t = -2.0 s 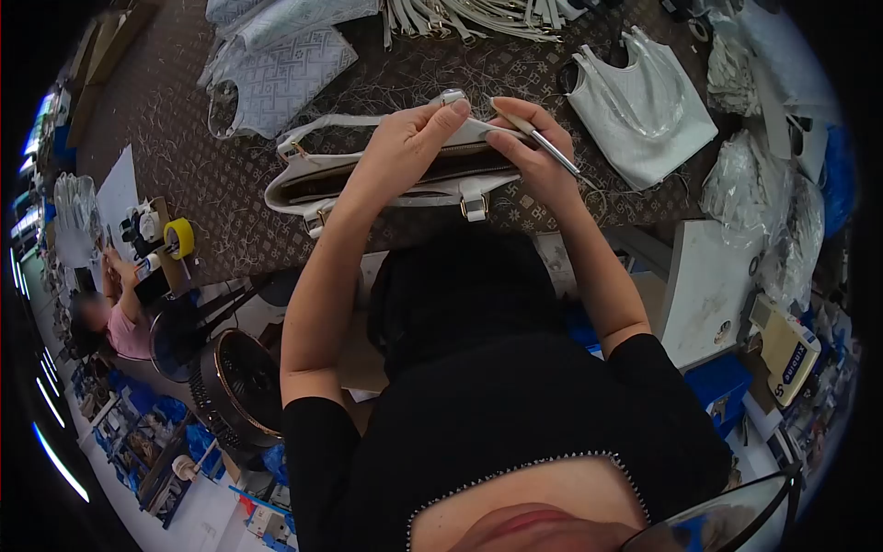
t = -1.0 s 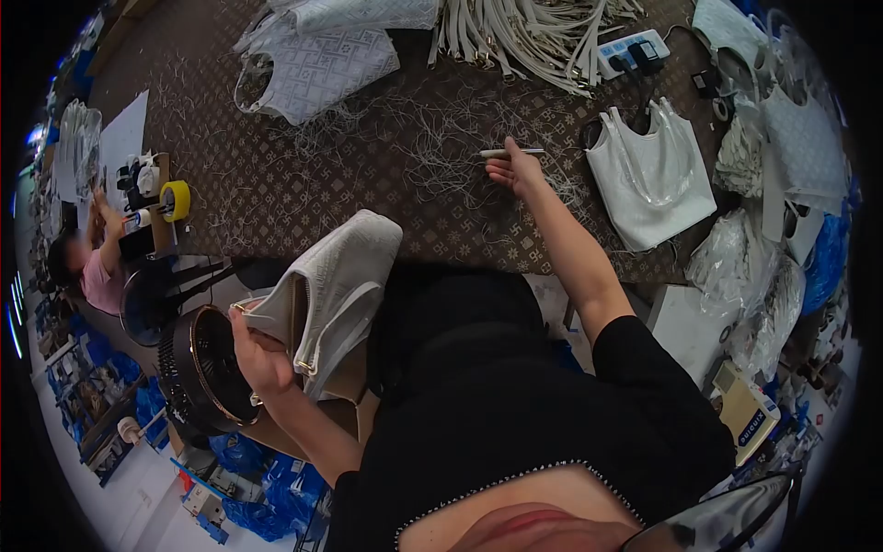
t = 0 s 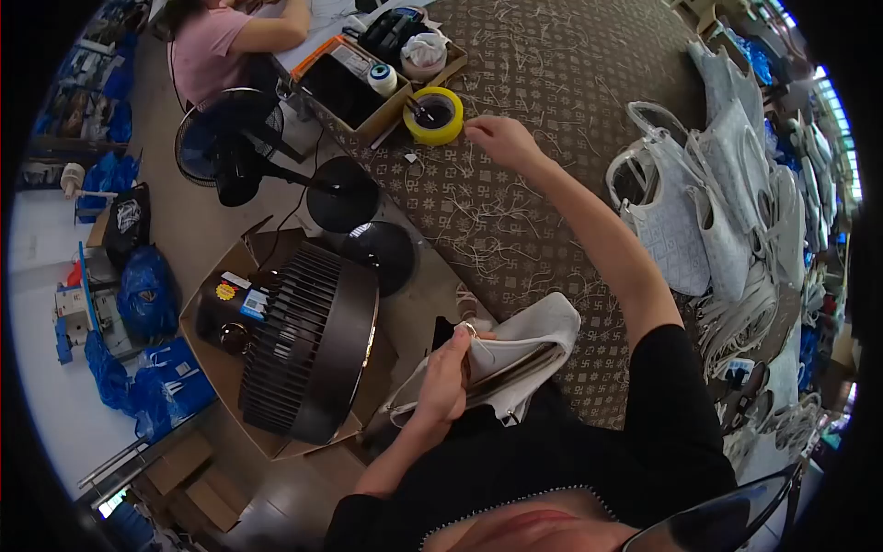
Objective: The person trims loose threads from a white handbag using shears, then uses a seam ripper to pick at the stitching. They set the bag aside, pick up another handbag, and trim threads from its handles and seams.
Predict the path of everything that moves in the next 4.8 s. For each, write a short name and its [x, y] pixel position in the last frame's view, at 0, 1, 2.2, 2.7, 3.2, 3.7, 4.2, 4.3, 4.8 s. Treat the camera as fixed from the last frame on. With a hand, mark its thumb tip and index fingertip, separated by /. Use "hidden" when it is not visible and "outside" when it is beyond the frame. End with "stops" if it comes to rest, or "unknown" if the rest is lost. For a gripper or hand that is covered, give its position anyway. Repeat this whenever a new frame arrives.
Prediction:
white handbag with gold buckles: [508, 359] [564, 396] [596, 413] stops
small black thread shears: hidden [618, 404] [619, 419] [620, 421] [618, 421] [627, 420] [654, 417] [651, 413] [624, 419]
left hand: [460, 328]/[491, 337] [553, 371]/[578, 373] [599, 390]/[618, 400] [601, 390]/[621, 401] [600, 389]/[618, 399] [599, 387]/[616, 399] [606, 389]/[615, 402] [605, 387]/[615, 401] [603, 382]/[615, 395]
right hand: [470, 132]/[469, 128] [604, 415]/[608, 400] [616, 428]/[622, 422] [615, 428]/[623, 424] [615, 424]/[623, 421] [627, 422]/[633, 421] [643, 420]/[651, 404] [639, 419]/[647, 403] [619, 424]/[627, 416]

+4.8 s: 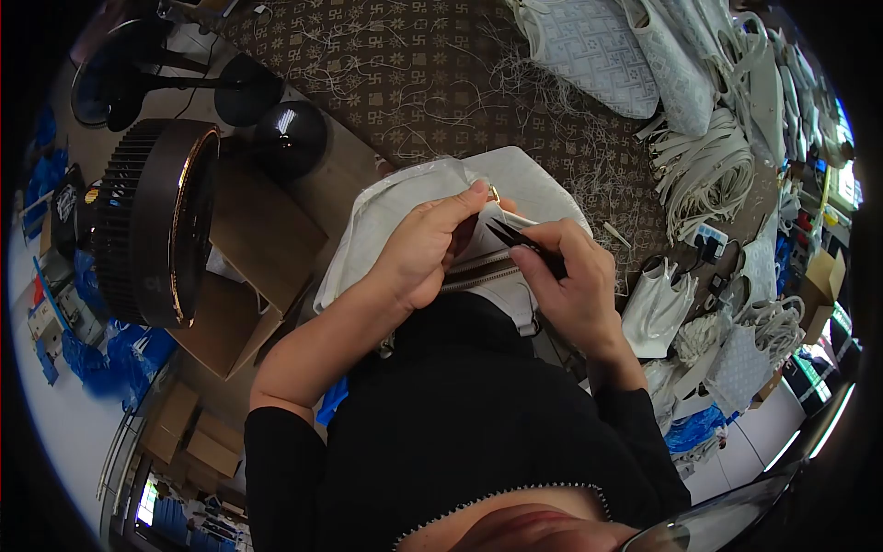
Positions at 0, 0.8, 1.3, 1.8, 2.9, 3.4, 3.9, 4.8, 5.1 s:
white handbag with gold buckles: [466, 235] [468, 237] [466, 236] [467, 237] [469, 239] [475, 246] [456, 238] [529, 217] [532, 213]
small black thread shears: [524, 244] [528, 240] [526, 240] [543, 277] [539, 240] [583, 227] [499, 102] [384, 19] [384, 19]
left hand: [477, 182]/[508, 207] [479, 180]/[513, 203] [477, 179]/[511, 202] [474, 185]/[506, 205] [476, 182]/[508, 201] [471, 178]/[500, 199] [438, 184]/[471, 204] [529, 108]/[556, 127] [550, 111]/[568, 123]
right hand: [518, 253]/[529, 238] [521, 248]/[533, 235] [519, 246]/[531, 233] [506, 268]/[519, 259] [528, 249]/[539, 232] [580, 237]/[586, 223] [499, 98]/[495, 89] [616, 258]/[620, 254] [626, 229]/[608, 246]

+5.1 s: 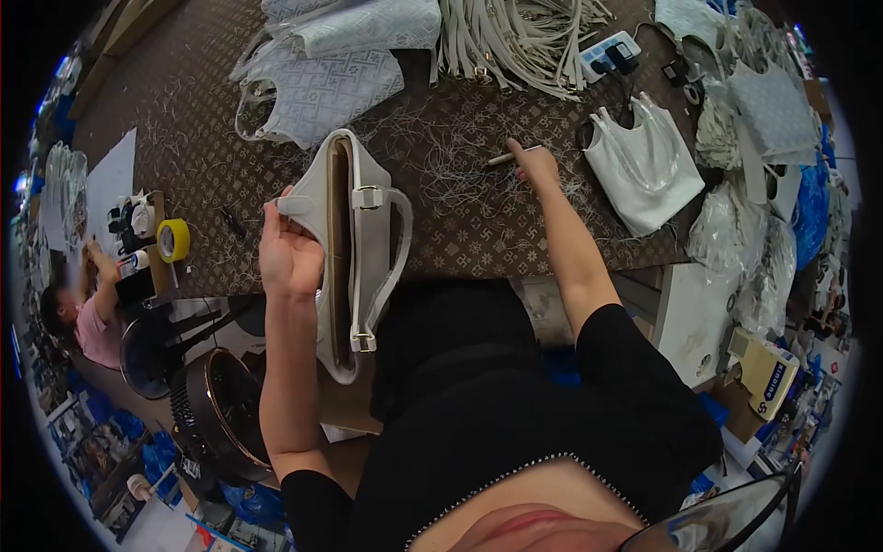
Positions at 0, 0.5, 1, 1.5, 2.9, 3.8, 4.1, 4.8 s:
white handbag with gold buckles: [345, 248] [358, 249] [412, 222] [385, 205] [411, 205] [468, 224] [465, 224] [468, 233]
cream and metal seam ripper: [510, 156] [552, 121] [544, 291] [451, 218] [531, 165] [518, 244] [515, 247] [510, 270]
left hand: [267, 204]/[292, 187] [272, 207]/[294, 201] [328, 247]/[346, 231] [355, 226]/[369, 227] [328, 206]/[344, 183] [417, 288]/[427, 277] [423, 290]/[424, 281] [426, 292]/[428, 285]
right hand: [510, 143]/[520, 170] [556, 115]/[547, 123] [578, 290]/[566, 261] [467, 209]/[456, 204] [563, 156]/[519, 149] [514, 244]/[510, 247] [507, 252]/[494, 250] [485, 293]/[483, 280]

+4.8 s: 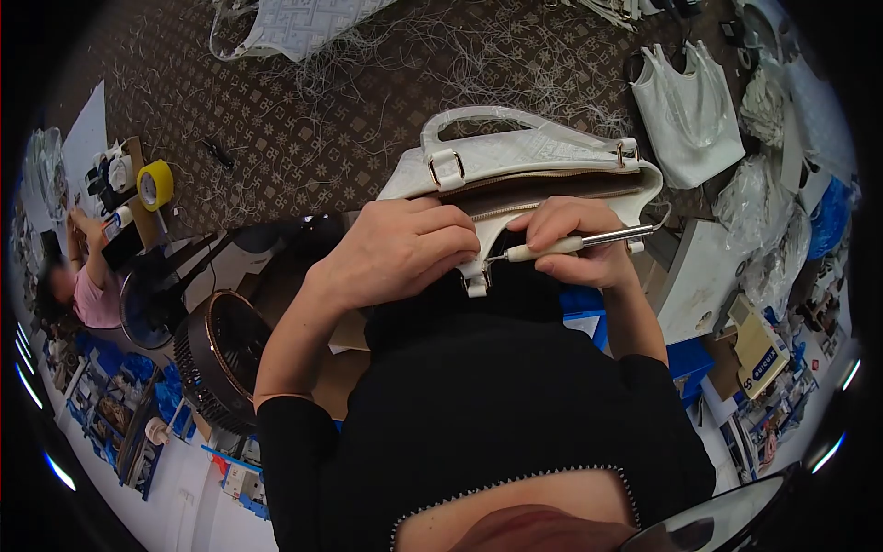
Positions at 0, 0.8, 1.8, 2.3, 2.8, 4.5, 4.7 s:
white handbag with gold buckles: [521, 186] [516, 186] [515, 188] [514, 188] [515, 191] [493, 194] [493, 194]
cream and metal seam ripper: [573, 244] [569, 243] [565, 243] [569, 236] [568, 240] [552, 240] [552, 240]
left hand: [464, 254]/[468, 248] [466, 255]/[464, 248] [466, 258]/[464, 250] [437, 245]/[454, 226] [446, 265]/[453, 251] [440, 272]/[438, 260] [440, 272]/[438, 261]
right hand: [537, 264]/[537, 249] [531, 267]/[530, 249] [529, 269]/[525, 248] [536, 258]/[530, 238] [533, 261]/[527, 242] [516, 264]/[510, 248] [517, 266]/[510, 250]

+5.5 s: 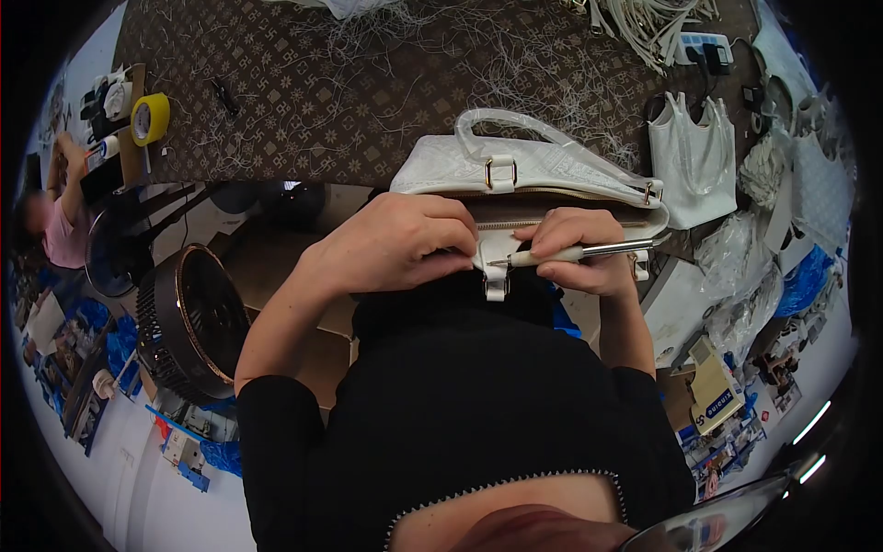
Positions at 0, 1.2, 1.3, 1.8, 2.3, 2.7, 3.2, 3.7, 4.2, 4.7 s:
white handbag with gold buckles: [531, 197] [570, 190] [553, 171] [525, 77] [589, 113] [511, 120] [462, 103] [459, 98] [457, 89] [466, 88]
cream and metal seam ripper: [577, 253] [663, 260] [673, 273] [623, 222] [624, 237] [629, 224] [615, 223] [665, 161] [627, 132] [635, 121]
left hand: [462, 263]/[463, 251] [459, 226]/[499, 195] [458, 207]/[494, 181] [504, 197]/[495, 142] [530, 180]/[532, 133] [515, 239]/[515, 212] [522, 195]/[547, 176] [523, 193]/[535, 183] [532, 185]/[540, 176] [536, 185]/[543, 171]
right hand: [538, 270]/[535, 253] [645, 259]/[645, 237] [655, 271]/[659, 247] [574, 214]/[623, 191] [576, 209]/[628, 197] [586, 213]/[625, 191] [565, 224]/[602, 200] [677, 181]/[635, 144] [600, 164]/[598, 155] [608, 160]/[601, 149]

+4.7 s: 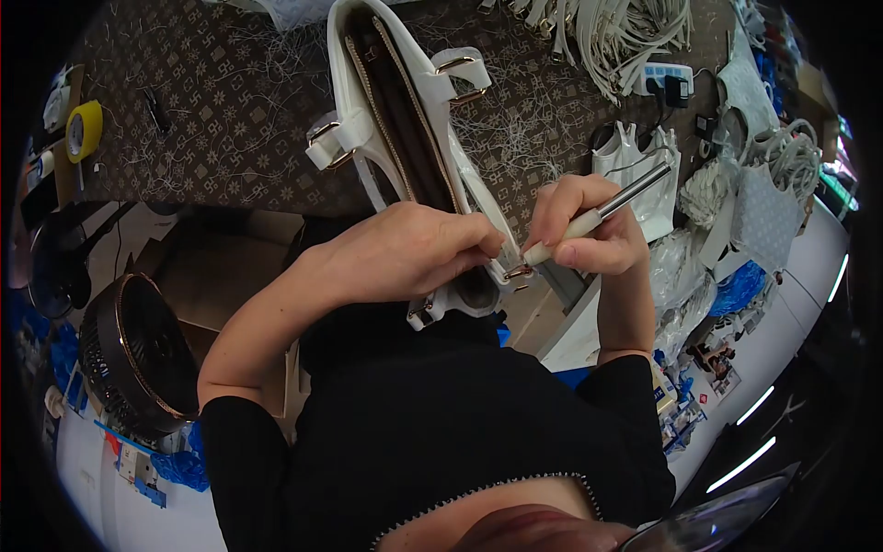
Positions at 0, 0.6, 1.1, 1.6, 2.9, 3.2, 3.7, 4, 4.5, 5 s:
white handbag with gold buckles: [417, 155] [417, 152] [421, 154] [421, 155] [420, 158] [420, 158] [421, 158] [423, 156] [443, 177] [475, 209]
cream and metal seam ripper: [593, 218] [589, 208] [581, 207] [571, 211] [575, 217] [574, 217] [591, 203] [602, 194] [611, 207] [653, 344]
left hand: [480, 263]/[489, 248] [484, 264]/[489, 248] [489, 260]/[487, 244] [488, 256]/[488, 243] [486, 256]/[488, 245] [488, 256]/[486, 245] [488, 256]/[487, 242] [488, 249]/[490, 233] [206, 125]/[183, 92] [399, 117]/[496, 44]
right hand: [558, 257]/[552, 241] [546, 264]/[552, 242] [537, 268]/[540, 247] [534, 267]/[532, 250] stops

